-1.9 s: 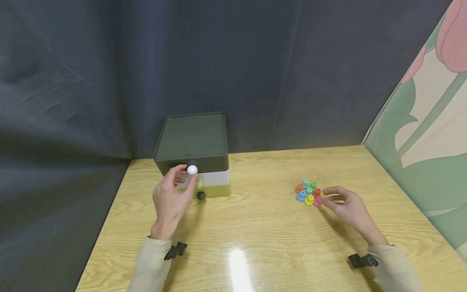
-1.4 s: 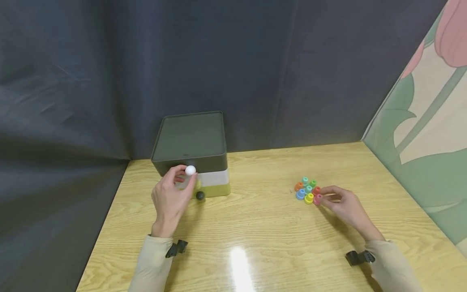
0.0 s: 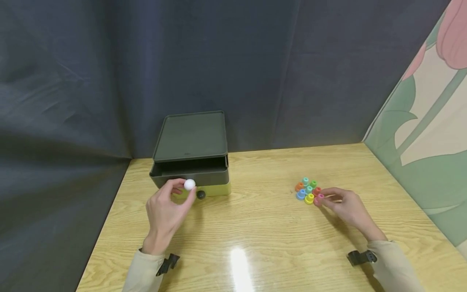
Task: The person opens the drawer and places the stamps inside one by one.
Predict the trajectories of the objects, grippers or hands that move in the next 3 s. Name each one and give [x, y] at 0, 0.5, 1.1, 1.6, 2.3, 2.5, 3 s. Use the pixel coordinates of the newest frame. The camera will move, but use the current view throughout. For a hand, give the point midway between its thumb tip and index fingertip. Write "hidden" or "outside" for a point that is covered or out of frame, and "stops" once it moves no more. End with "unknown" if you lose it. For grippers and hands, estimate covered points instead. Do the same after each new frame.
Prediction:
dark green drawer with white knob: [190, 174] [190, 179] [189, 185] [189, 189] stops
pink stamp: [319, 200] [319, 198] [321, 195] [321, 189] [304, 176] [300, 172] [279, 163]
left hand: [195, 187] [195, 196] [193, 202] [189, 207] [155, 174] [159, 175] [159, 178]
right hand: [323, 198] [325, 196] [327, 193] [328, 187] [311, 174] [306, 170] [285, 161]

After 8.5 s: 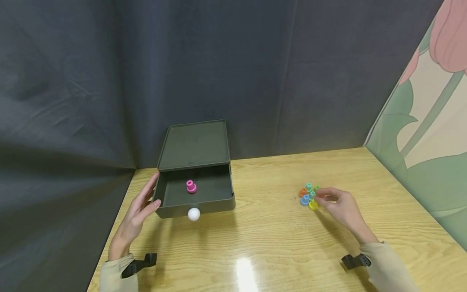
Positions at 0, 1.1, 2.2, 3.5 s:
yellow stamp: [313, 204] [313, 204] [315, 198] [288, 178]
right hand: [321, 196] [318, 203] [321, 196] [296, 175]

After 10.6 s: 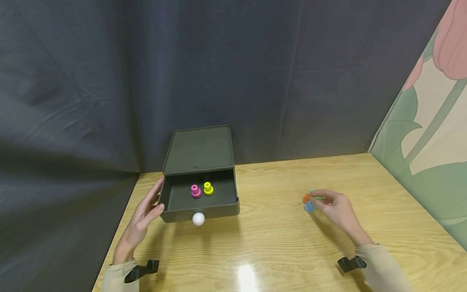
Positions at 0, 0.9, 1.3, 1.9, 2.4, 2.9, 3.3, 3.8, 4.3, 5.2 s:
blue stamp: [309, 207] [308, 207] [308, 207] [308, 208] [307, 204] [305, 200] [302, 197] [298, 191] [295, 186] [284, 181]
right hand: [315, 197] [313, 204] [313, 206] [314, 206] [312, 201] [313, 198] [310, 194] [306, 188] [303, 182] [292, 178]

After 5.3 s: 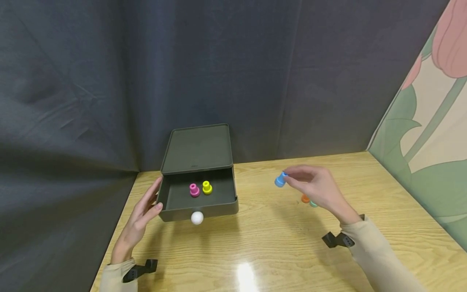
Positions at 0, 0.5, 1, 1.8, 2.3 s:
blue stamp: [281, 179] [272, 178] [261, 177] [246, 178] [234, 182]
right hand: [289, 177] [280, 175] [270, 175] [254, 176] [241, 179]

